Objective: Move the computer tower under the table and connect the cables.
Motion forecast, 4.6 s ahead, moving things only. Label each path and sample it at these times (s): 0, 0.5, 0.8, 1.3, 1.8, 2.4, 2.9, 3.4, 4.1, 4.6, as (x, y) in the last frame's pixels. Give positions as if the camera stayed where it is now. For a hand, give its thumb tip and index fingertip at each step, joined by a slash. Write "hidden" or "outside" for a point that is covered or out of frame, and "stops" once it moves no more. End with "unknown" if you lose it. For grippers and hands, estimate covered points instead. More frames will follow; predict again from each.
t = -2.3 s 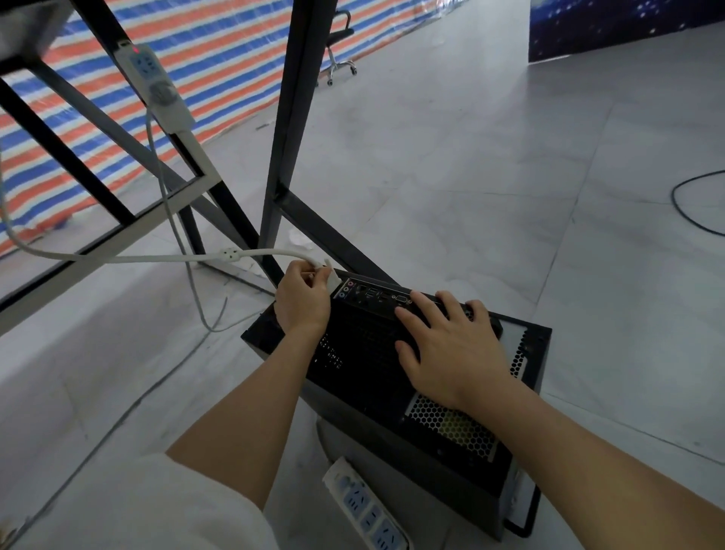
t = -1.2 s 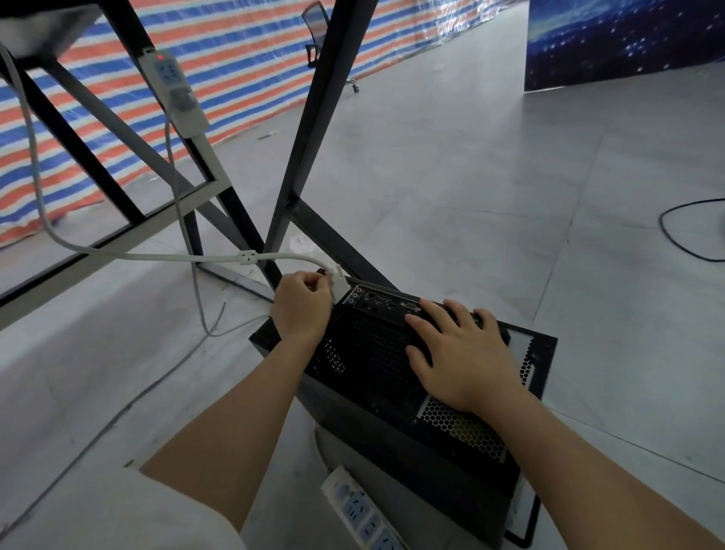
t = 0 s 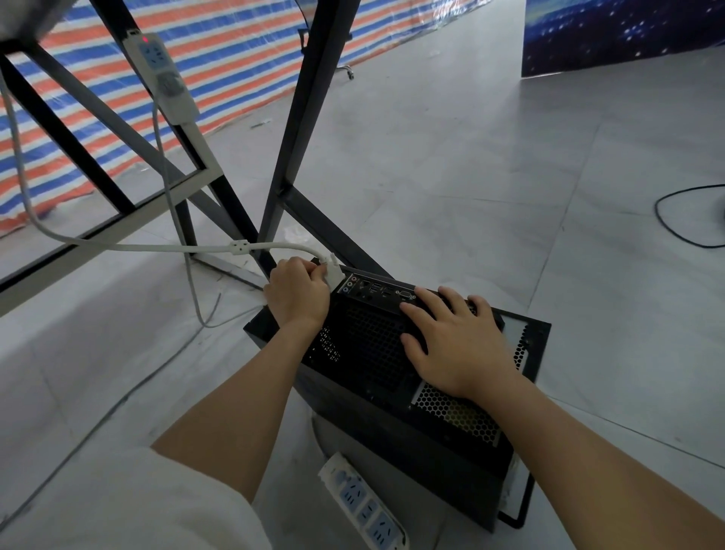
white monitor cable: (187, 248) (181, 251) (184, 253) (180, 263) stops
left hand: (319, 258)/(315, 268) (340, 259)/(328, 269) (346, 244)/(325, 247) (344, 246)/(324, 252) (334, 244)/(326, 251) (331, 246)/(328, 251) (340, 241)/(321, 244) (340, 243)/(323, 252) (342, 243)/(321, 250) (329, 251)/(328, 254)

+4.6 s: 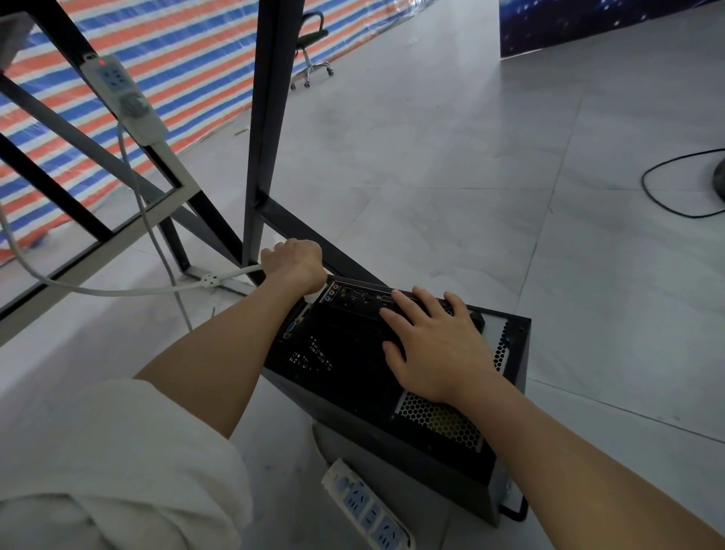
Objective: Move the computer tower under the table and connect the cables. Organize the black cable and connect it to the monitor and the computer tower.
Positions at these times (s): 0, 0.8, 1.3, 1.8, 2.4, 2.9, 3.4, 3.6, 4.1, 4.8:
white monitor cable: (161, 289) (157, 301) outside outside outside hidden hidden hidden hidden hidden
left hand: (309, 261)/(307, 264) (313, 268)/(305, 271) (535, 342)/(468, 337) unknown
right hand: (383, 335)/(377, 300) (383, 340)/(381, 303) outside/(717, 372) unknown

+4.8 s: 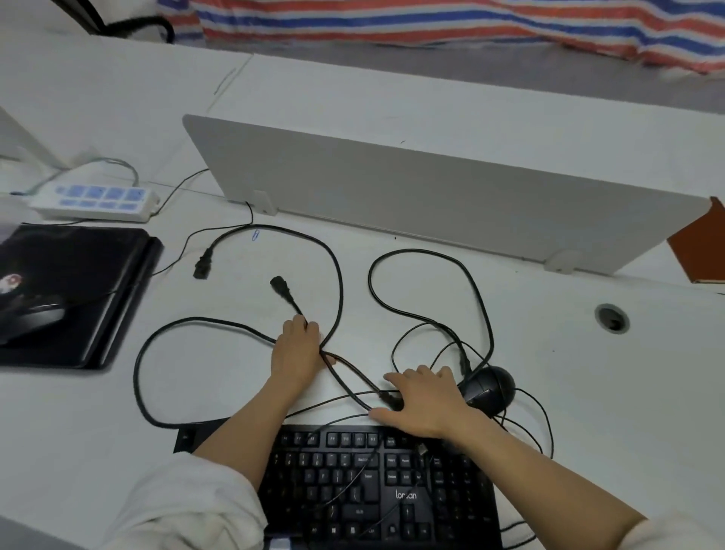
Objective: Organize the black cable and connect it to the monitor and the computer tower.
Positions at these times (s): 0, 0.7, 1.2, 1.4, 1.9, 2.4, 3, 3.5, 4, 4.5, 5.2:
black power cord: (339, 289) (352, 297) (510, 202) (593, 126) outside (684, 170) (637, 180) (626, 147) (583, 141) (528, 207) (566, 211)
black power cord: (221, 322) (236, 299) (375, 314) (395, 279) (379, 130) (364, 275) (450, 276) (424, 267) (471, 313) (465, 268) (454, 334)
left hand: (324, 350)/(311, 336) (337, 299)/(341, 294) (493, 174)/(478, 210) (623, 25)/(596, 81) outside/(693, 46) outside/(625, 135) outside/(566, 79) (473, 70)/(472, 106) (597, 185)/(576, 198) (475, 129)/(490, 116) (573, 237)/(560, 239)
right hand: (371, 407)/(384, 370) (391, 387)/(391, 344) (566, 284)/(557, 307) (642, 263)/(685, 305) outside outside outside (715, 297)/(680, 294) (605, 261)/(622, 253) (630, 310)/(639, 332) (673, 233)/(691, 230)

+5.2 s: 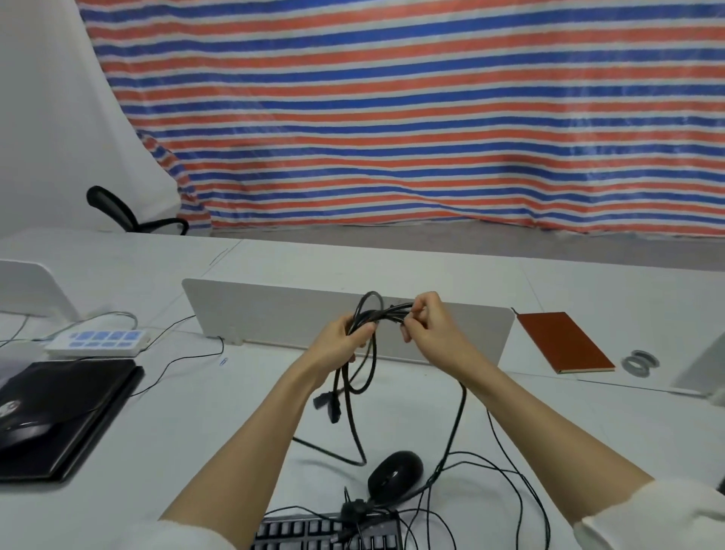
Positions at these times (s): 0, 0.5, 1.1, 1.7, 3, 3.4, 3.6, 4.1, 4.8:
black power cord: (383, 314) (383, 305) (370, 278) (369, 314) (364, 304) (522, 256) (647, 281) outside hidden
black power cord: (349, 408) (360, 379) (322, 387) (379, 403) (385, 367) (365, 282) (465, 318) outside hidden
left hand: (373, 323)/(375, 327) (332, 288)/(336, 298) (319, 298)/(313, 305) (383, 320)/(385, 318) (371, 264)/(371, 273) (524, 251)/(518, 249) (661, 265)/(651, 251) outside unknown
right hand: (410, 316)/(410, 313) (439, 359)/(441, 370) (456, 324)/(443, 334) (391, 340)/(402, 334) (464, 347)/(450, 337) (600, 309)/(673, 255) (648, 337)/outside outside unknown

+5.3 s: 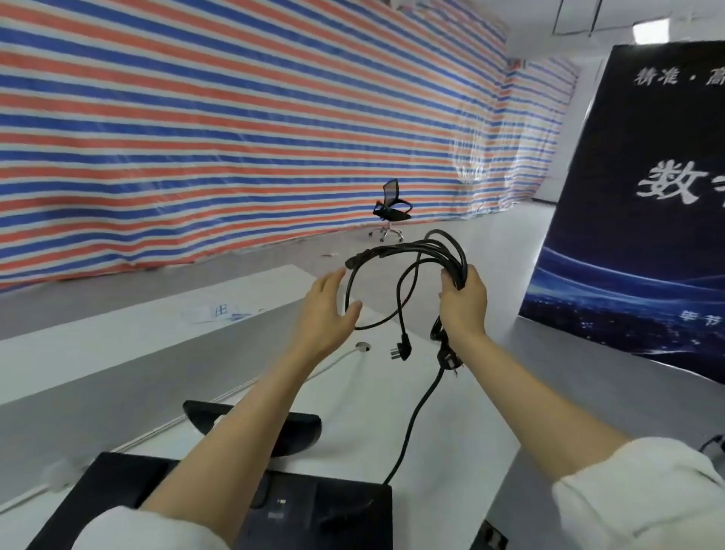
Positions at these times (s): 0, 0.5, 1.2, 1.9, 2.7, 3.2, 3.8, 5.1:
black power cord: (419, 252) (403, 315) (412, 352) (409, 351) (371, 270) (308, 233) (345, 369) (354, 409)
black power cord: (436, 346) (418, 337) (380, 447) stops
left hand: (360, 298)/(342, 264) (364, 350)/(352, 338) (383, 386)/(367, 386) (371, 370)/(367, 374) (322, 248)/(323, 235) (238, 299)/(227, 298) (248, 477)/(235, 469) (244, 527)/(197, 545)
right hand: (447, 268)/(443, 267) (424, 323)/(422, 315) (432, 394)/(428, 357) (421, 368)/(417, 357) (363, 283)/(363, 293) (303, 234)/(297, 229) (262, 435)/(248, 446) (286, 511)/(278, 505)

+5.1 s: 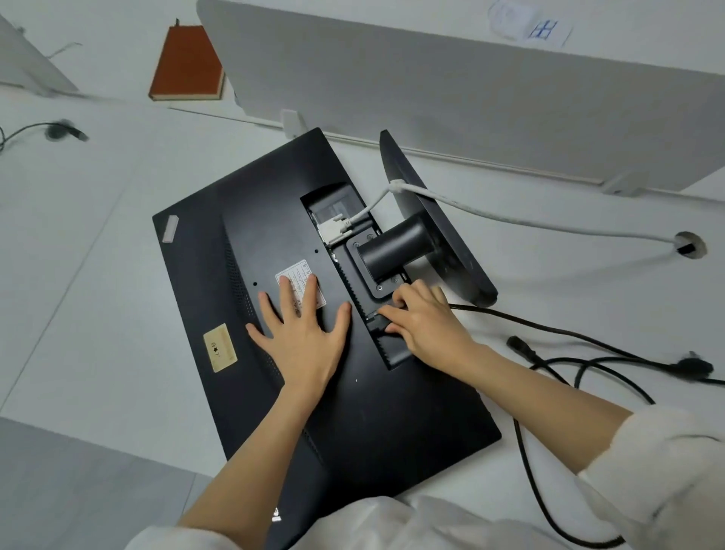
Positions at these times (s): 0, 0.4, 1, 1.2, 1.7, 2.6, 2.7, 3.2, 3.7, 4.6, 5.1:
black power cord: (555, 331) (549, 332) (534, 330) (531, 330) (569, 349) (666, 376) (690, 376) outside outside outside outside
left hand: (345, 305)/(313, 277) (331, 310)/(300, 282) (304, 320)/(260, 297) (306, 319)/(260, 297) (345, 324)/(326, 300) (613, 370)/(601, 351) (641, 381)/(611, 360) (668, 335)/(659, 346) outside (704, 325)/(705, 339) outside
right hand: (391, 327)/(387, 316) (397, 323)/(374, 296) (425, 330)/(401, 322) (422, 329)/(400, 322) (453, 342)/(432, 330) (720, 397)/(705, 386) outside/(716, 380) outside outside outside outside

